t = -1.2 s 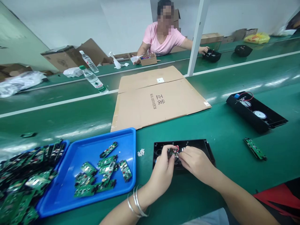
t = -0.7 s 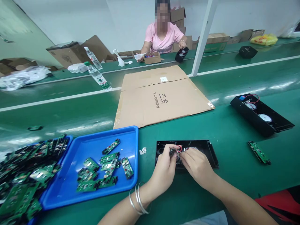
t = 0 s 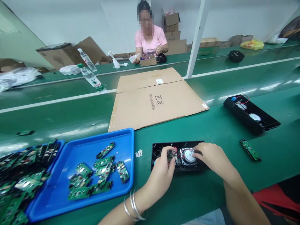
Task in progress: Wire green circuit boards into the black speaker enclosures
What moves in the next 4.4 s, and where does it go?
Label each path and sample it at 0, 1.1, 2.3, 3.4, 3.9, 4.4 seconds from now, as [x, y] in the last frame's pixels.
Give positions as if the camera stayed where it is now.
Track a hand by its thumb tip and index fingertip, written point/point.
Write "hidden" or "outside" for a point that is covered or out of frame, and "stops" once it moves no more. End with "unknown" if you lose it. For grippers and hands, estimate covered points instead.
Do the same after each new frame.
black speaker enclosure: [180, 156] [180, 156] [180, 156] [180, 156] [181, 155] [216, 123]
left hand: [173, 158]/[174, 151] [172, 158]/[175, 151] [170, 158]/[173, 152] [174, 158]/[178, 157] [173, 156]/[171, 149] [169, 161]/[168, 153]
right hand: [195, 153]/[193, 152] [181, 151]/[178, 149] [179, 157]/[180, 163] [178, 156]/[174, 152] [188, 174]/[178, 145] [216, 134]/[223, 118]

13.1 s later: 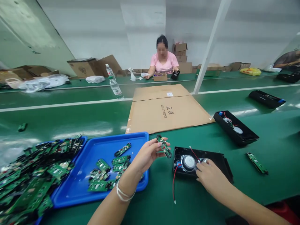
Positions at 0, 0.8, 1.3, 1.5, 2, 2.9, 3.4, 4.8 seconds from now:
green circuit board: [164, 146] [166, 150] [173, 149] [172, 150] [179, 151] [181, 154] [183, 175] [193, 157]
left hand: [163, 143]/[167, 139] [167, 152]/[164, 147] [170, 150]/[171, 145] [171, 153]/[171, 150] [178, 160]/[176, 149] [181, 169]/[181, 154] [183, 193]/[186, 168] [190, 163]/[192, 154]
right hand: [198, 173]/[198, 176] [186, 148]/[181, 145] [184, 157]/[180, 156] [183, 159]/[179, 160] [186, 159]/[183, 161] [187, 159]/[183, 163] [215, 169]/[207, 173] [198, 162]/[196, 166]

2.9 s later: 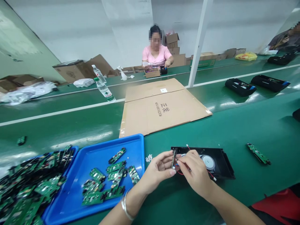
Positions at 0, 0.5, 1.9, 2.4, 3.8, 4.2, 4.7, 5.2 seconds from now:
green circuit board: [174, 159] [177, 181] [187, 160] [189, 160] [183, 157] [187, 158] stops
left hand: [176, 175]/[176, 156] [180, 201]/[183, 171] [187, 164]/[189, 153] [188, 165]/[193, 154] [186, 160]/[189, 153] [188, 161]/[190, 153] [190, 161]/[194, 154] [190, 161]/[194, 155]
right hand: [182, 162]/[178, 166] [214, 166]/[206, 172] [196, 161]/[194, 166] [195, 163]/[193, 167] [198, 157]/[195, 161] [196, 161]/[194, 167] [197, 161]/[197, 170] [198, 161]/[195, 162]

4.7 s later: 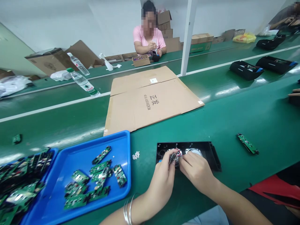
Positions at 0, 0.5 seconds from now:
right hand: [182, 160]/[182, 168] [183, 159]/[181, 161]

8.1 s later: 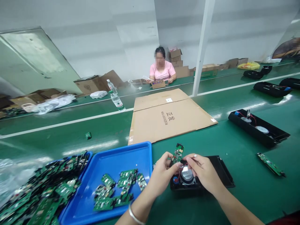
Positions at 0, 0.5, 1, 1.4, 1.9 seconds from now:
green circuit board: [178, 154] [176, 157] [174, 154] [177, 158] [169, 156]
left hand: [181, 163]/[173, 161] [175, 158]/[175, 158] [177, 157]/[172, 152] [179, 156]/[176, 154] [171, 156]/[168, 151]
right hand: [187, 156]/[184, 161] [186, 163]/[182, 163] [188, 163]/[186, 167] [188, 165]/[185, 170] [188, 166]/[186, 172]

